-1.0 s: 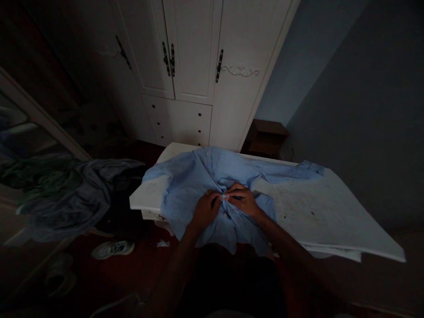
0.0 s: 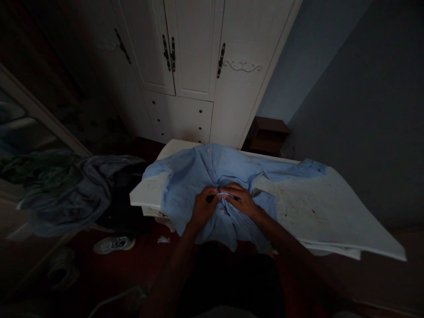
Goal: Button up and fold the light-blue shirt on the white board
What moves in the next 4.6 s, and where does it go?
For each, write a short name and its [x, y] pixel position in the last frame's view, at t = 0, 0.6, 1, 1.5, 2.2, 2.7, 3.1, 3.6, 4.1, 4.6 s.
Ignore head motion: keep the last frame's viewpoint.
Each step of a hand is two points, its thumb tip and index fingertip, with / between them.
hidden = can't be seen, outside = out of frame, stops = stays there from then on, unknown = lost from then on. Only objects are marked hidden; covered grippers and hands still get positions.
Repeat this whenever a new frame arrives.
left hand: [220, 195]/[218, 194] [216, 191]/[212, 192] [212, 191]/[214, 189] [215, 188]/[215, 187] [224, 187]/[221, 183] [220, 184]/[222, 185] [221, 186]/[222, 187] [221, 185]/[220, 188] [218, 184]/[216, 190] [218, 182]/[218, 189]
right hand: [224, 197]/[218, 191] [229, 193]/[224, 194] [238, 186]/[235, 189] [217, 186]/[215, 187] [223, 178]/[223, 184] [224, 182]/[219, 177] [223, 183]/[219, 182] [221, 184]/[218, 185] [218, 190]/[213, 186] [220, 186]/[215, 183]

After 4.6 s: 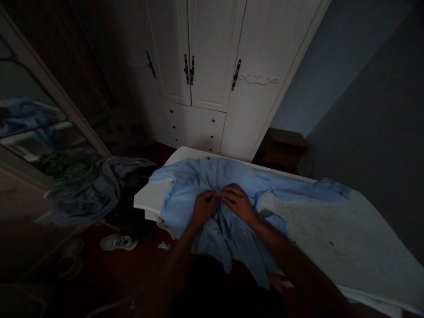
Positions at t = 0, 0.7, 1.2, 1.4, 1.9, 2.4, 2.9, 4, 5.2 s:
left hand: [220, 194]/[219, 201] [201, 192]/[204, 200] [219, 197]/[217, 184] [221, 198]/[220, 191] [224, 201]/[221, 201] [221, 200]/[223, 199] [218, 199]/[222, 200] [221, 200]/[223, 203] [222, 199]/[222, 196]
right hand: [221, 199]/[217, 194] [237, 188]/[236, 189] [230, 199]/[229, 193] [232, 201]/[229, 197] [221, 206]/[220, 195] [224, 195]/[222, 198] [223, 195]/[222, 197] [225, 200]/[219, 199] [225, 196]/[221, 196]

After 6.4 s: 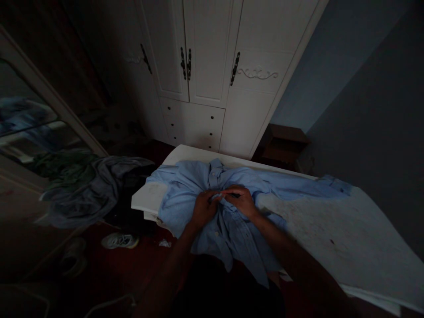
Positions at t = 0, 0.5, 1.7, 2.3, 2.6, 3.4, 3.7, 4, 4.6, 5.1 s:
left hand: [220, 196]/[222, 194] [220, 198]/[221, 197] [219, 197]/[221, 194] [218, 194]/[220, 193] [207, 191]/[210, 192] [214, 191]/[213, 187] [213, 189]/[214, 185] [214, 188]/[213, 181] [216, 188]/[216, 188] [213, 188]/[216, 187]
right hand: [223, 195]/[220, 194] [221, 195]/[220, 193] [222, 195]/[218, 195] [222, 197]/[217, 192] [230, 195]/[226, 194] [220, 191]/[221, 186] [210, 193]/[210, 186] [216, 185]/[214, 181] stops

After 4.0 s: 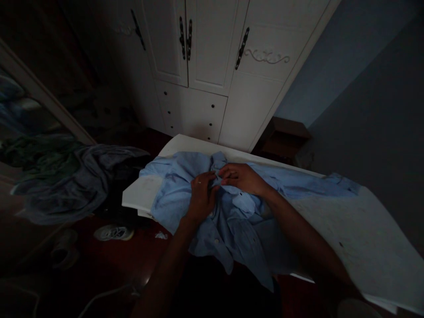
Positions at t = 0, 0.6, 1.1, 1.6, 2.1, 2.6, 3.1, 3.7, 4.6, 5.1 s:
light-blue button-up shirt: [219, 197] [221, 198] [220, 198] [223, 201] [225, 204] [224, 206] stops
left hand: [218, 186]/[217, 177] [220, 185]/[219, 185] [216, 185]/[219, 184] [215, 184]/[219, 182] [220, 186]/[220, 184] [220, 188]/[220, 185] [221, 188]/[220, 186] [225, 189]/[220, 180] [220, 185]/[219, 186] [220, 186]/[220, 187]
right hand: [220, 183]/[218, 177] [220, 183]/[216, 177] [221, 181]/[214, 178] [221, 184]/[213, 182] [221, 185]/[216, 186] [222, 188]/[219, 187] [223, 185]/[221, 185] [254, 196]/[250, 197] [228, 182]/[229, 181] [221, 187]/[224, 189]

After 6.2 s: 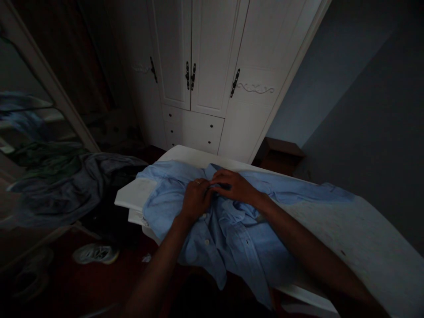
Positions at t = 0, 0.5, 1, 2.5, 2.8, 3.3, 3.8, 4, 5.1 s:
left hand: [214, 188]/[215, 185] [215, 188]/[216, 187] [214, 190]/[215, 188] [212, 187]/[212, 186] [210, 186]/[210, 182] [211, 185]/[212, 192] [218, 190]/[217, 185] [223, 187]/[221, 180] [226, 176]/[224, 177]
right hand: [214, 188]/[209, 183] [217, 188]/[214, 188] [217, 189]/[214, 185] [218, 187]/[213, 179] [219, 187]/[214, 180] [242, 190]/[234, 185] [221, 185]/[225, 188] [223, 181]/[226, 185] [233, 174]/[230, 180]

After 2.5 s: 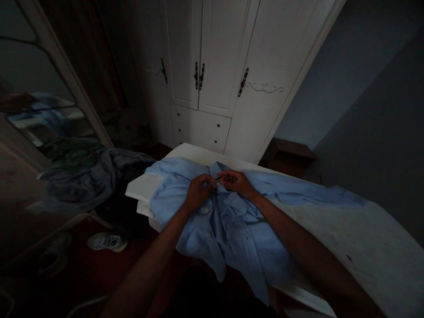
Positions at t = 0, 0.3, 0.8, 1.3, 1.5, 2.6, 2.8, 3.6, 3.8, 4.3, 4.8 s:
left hand: [215, 184]/[215, 183] [213, 182]/[214, 179] [215, 182]/[215, 189] [221, 187]/[220, 182] [226, 184]/[225, 177] [230, 174]/[228, 175] [229, 174]/[228, 174] [230, 177]/[230, 173] stops
right hand: [221, 184]/[217, 176] [221, 184]/[218, 177] [244, 188]/[237, 183] [224, 182]/[228, 185] [226, 179]/[229, 183] [236, 172]/[234, 178] [236, 173]/[234, 178] [232, 175]/[230, 172] [234, 174]/[233, 174] [233, 175]/[232, 172] [233, 175]/[229, 170]

